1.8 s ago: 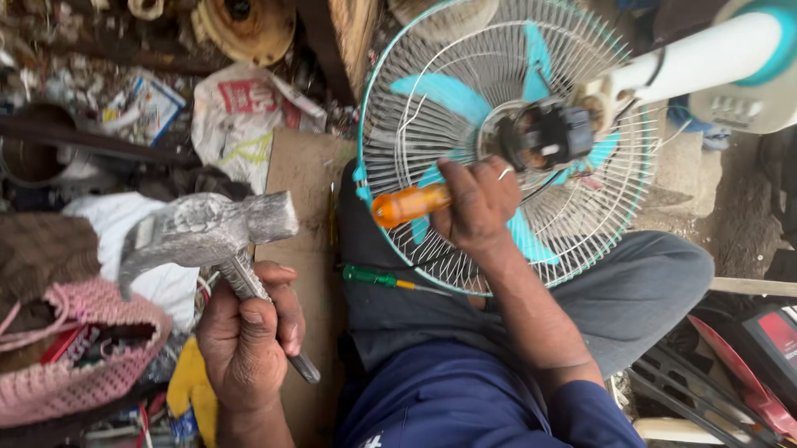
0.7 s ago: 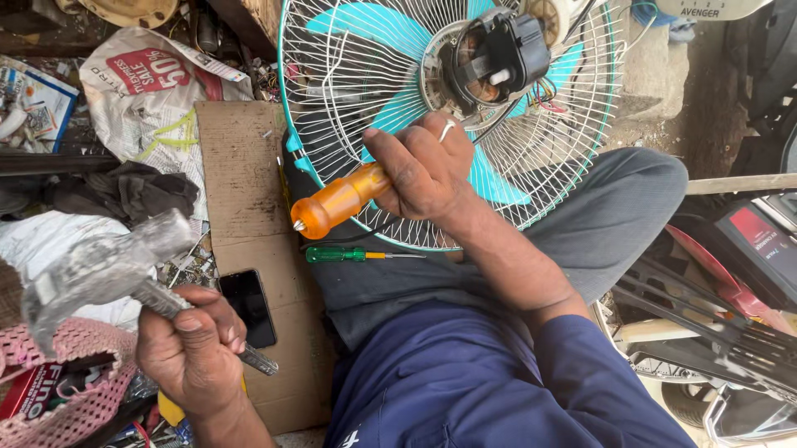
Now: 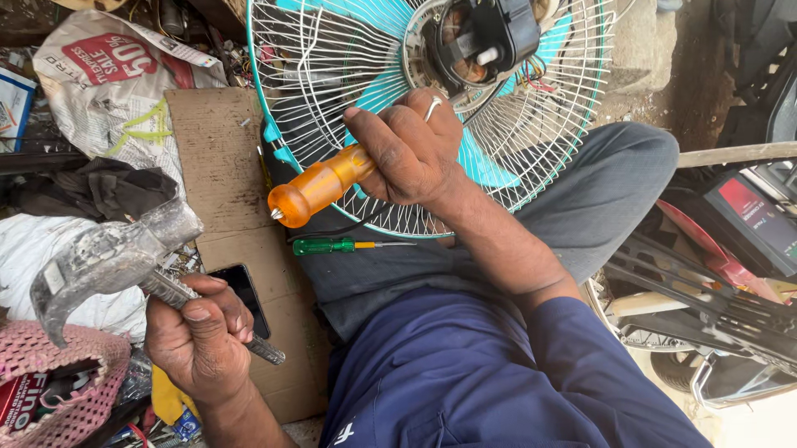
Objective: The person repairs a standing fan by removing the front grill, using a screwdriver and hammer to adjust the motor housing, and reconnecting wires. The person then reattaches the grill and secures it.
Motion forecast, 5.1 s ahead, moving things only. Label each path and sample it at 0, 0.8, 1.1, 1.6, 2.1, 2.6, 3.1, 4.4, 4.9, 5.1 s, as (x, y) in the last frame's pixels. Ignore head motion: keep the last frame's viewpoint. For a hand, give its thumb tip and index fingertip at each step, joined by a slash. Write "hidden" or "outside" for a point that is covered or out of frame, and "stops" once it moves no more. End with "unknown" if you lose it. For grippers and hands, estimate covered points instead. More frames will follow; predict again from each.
claw hammer: (162, 286) (179, 279) (95, 303) (190, 204) (187, 119) (205, 131) stops
orange-handled screwdriver: (336, 177) (365, 172) (334, 215) (409, 288) (491, 278) stops
white and turquoise fan: (455, 52) (455, 52) (455, 52) (455, 52) (455, 52) (455, 52) (458, 84) (451, 87) (458, 82) (458, 81)
small yellow screwdriver: (264, 168) (264, 168) (264, 168) (264, 168) (264, 168) (229, 160) hidden hidden hidden hidden
left hand: (198, 312)/(214, 291) (213, 274)/(227, 274) (138, 310)/(167, 305) (202, 188)/(176, 170) (188, 117)/(175, 92) (232, 147)/(232, 147) (446, 122)/(435, 117) (430, 97)/(413, 108) (451, 100)/(437, 91) (441, 136)/(424, 123)
right hand: (339, 150)/(351, 109) (383, 140)/(381, 102) (342, 177)/(345, 148) (427, 272)/(422, 231) (504, 290)/(506, 268) (541, 234)/(550, 209) (566, 112)/(589, 57) (549, 110)/(576, 59) stops

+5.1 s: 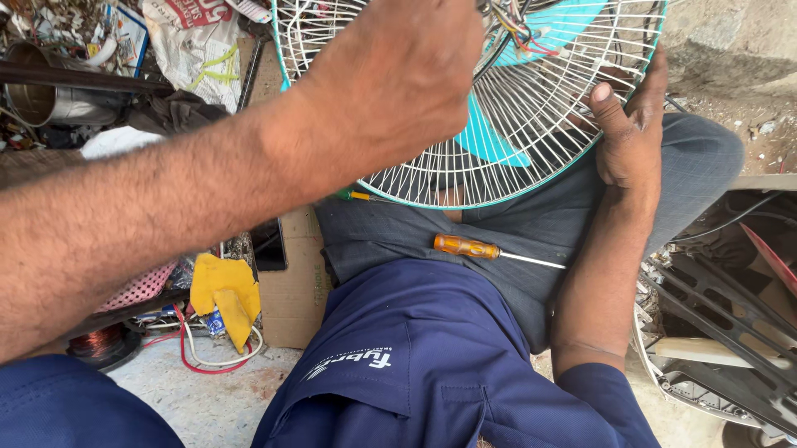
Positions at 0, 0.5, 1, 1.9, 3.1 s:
white and turquoise fan: (479, 40) (471, 38) (481, 42) (485, 37) (466, 26)
left hand: (427, 89)/(410, 73) (387, 44)/(377, 58) (428, 55)/(420, 52) (470, 47)/(454, 44) (506, 44)/outside
right hand: (593, 82)/(651, 25) (591, 79)/(649, 21) (591, 74)/(655, 16) (584, 83)/(660, 29) (439, 58)/(442, 20)

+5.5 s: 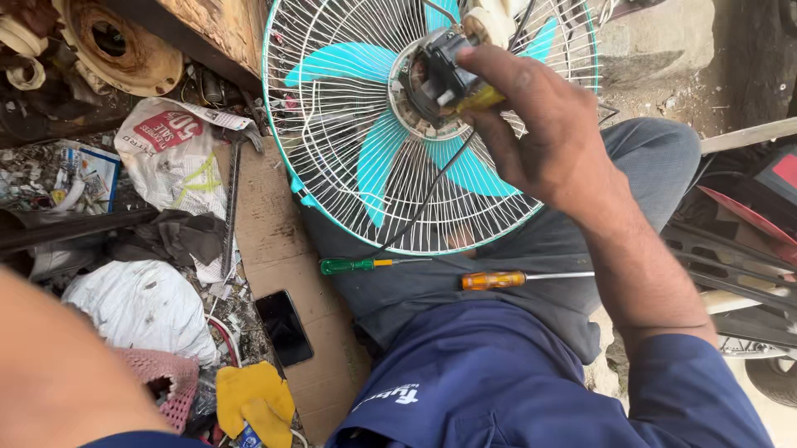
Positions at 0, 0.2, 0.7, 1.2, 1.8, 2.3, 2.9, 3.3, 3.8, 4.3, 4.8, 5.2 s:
small yellow screwdriver: (479, 100) (464, 112) hidden hidden hidden hidden (478, 106) (472, 97) (465, 103) stops
left hand: (176, 50)/outside (355, 112)/(299, 17) (438, 126)/(399, 77) (451, 113)/(396, 44) (453, 115)/(401, 44) (445, 113)/(410, 66) (450, 121)/(404, 56) stops
right hand: (468, 112)/(473, 60) (465, 117)/(457, 74) (443, 75)/(445, 99) (402, 57)/(405, 75) (441, 103)/(435, 89) (483, 114)/(468, 91) (497, 120)/(491, 94) (487, 110)/(487, 84) (479, 109)/(473, 85) (479, 97)/(474, 72) (484, 104)/(475, 74) (476, 108)/(465, 80)

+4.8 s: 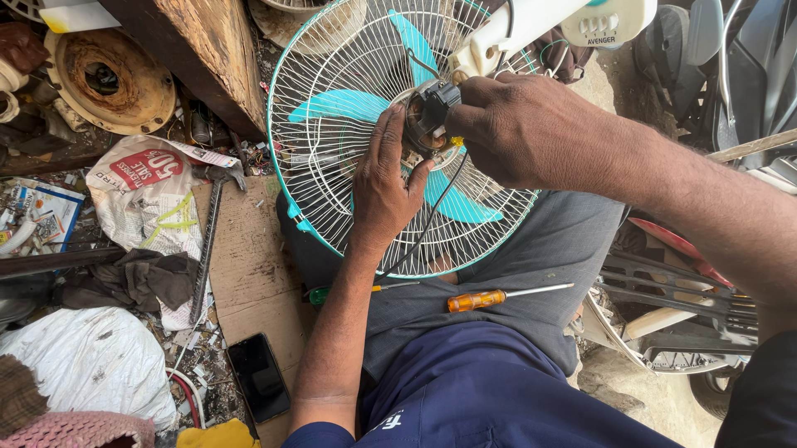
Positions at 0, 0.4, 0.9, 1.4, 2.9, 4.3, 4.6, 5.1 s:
left hand: (434, 164)/(396, 111) (434, 163)/(396, 112) (433, 164)/(397, 111) (433, 162)/(398, 108) (367, 172)/(336, 73) (439, 164)/(395, 93) stops
right hand: (469, 144)/(462, 120) (464, 146)/(455, 124) (453, 154)/(439, 138) (458, 150)/(442, 132) (434, 130)/(430, 110) (442, 148)/(431, 134) (452, 144)/(428, 123) (439, 138)/(433, 119)

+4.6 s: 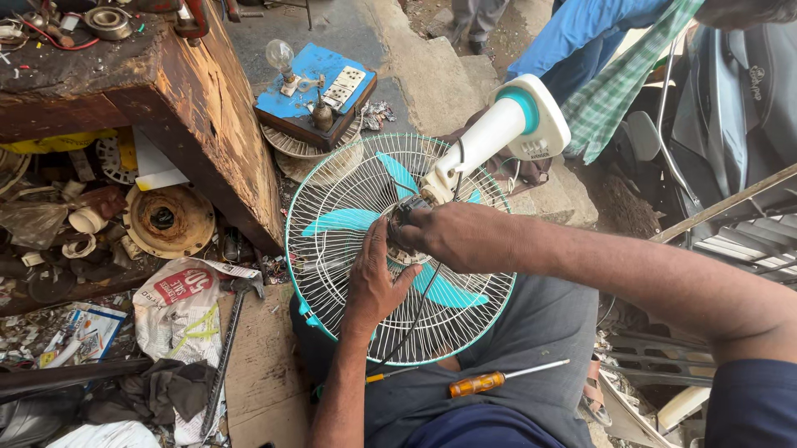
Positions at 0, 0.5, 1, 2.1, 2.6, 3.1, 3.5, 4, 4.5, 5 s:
left hand: (425, 263)/(382, 211) (427, 264)/(383, 210) (427, 262)/(383, 207) (425, 264)/(381, 211) (424, 271)/(380, 219) (423, 267)/(380, 216) (422, 269)/(379, 218) (422, 270)/(379, 219) (421, 273)/(378, 223) (415, 265)/(397, 242)
right hand: (426, 246)/(405, 232) (416, 243)/(410, 229) (418, 247)/(414, 230) (413, 245)/(416, 227) (420, 254)/(409, 233) (421, 246)/(413, 222) (416, 246)/(411, 232) (423, 252)/(406, 230) (431, 248)/(414, 225) (428, 249)/(418, 218)

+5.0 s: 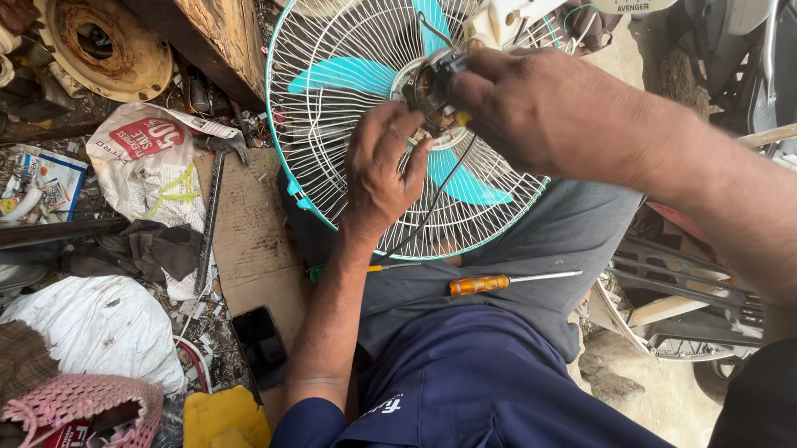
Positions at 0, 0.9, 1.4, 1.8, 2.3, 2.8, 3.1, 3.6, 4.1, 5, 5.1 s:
white and turquoise fan: (426, 97) (430, 94) (429, 96) (432, 98) (417, 110) (379, 115) stops
small yellow screwdriver: (462, 118) (456, 142) (446, 178) (602, 165) (575, 101) (533, 154) (536, 156) (540, 155) stops
left hand: (437, 144)/(419, 112) (442, 139)/(441, 123) (447, 138)/(439, 125) (440, 135)/(434, 120) (409, 133)/(402, 126) (368, 140)/(358, 132) (378, 130)/(365, 130) stops
right hand: (467, 132)/(461, 84) (480, 137)/(469, 110) (455, 187)/(456, 161) (570, 155)/(583, 140) (566, 98)/(544, 93) (526, 163)/(517, 160) (532, 163)/(520, 160) (530, 161)/(520, 157) stops

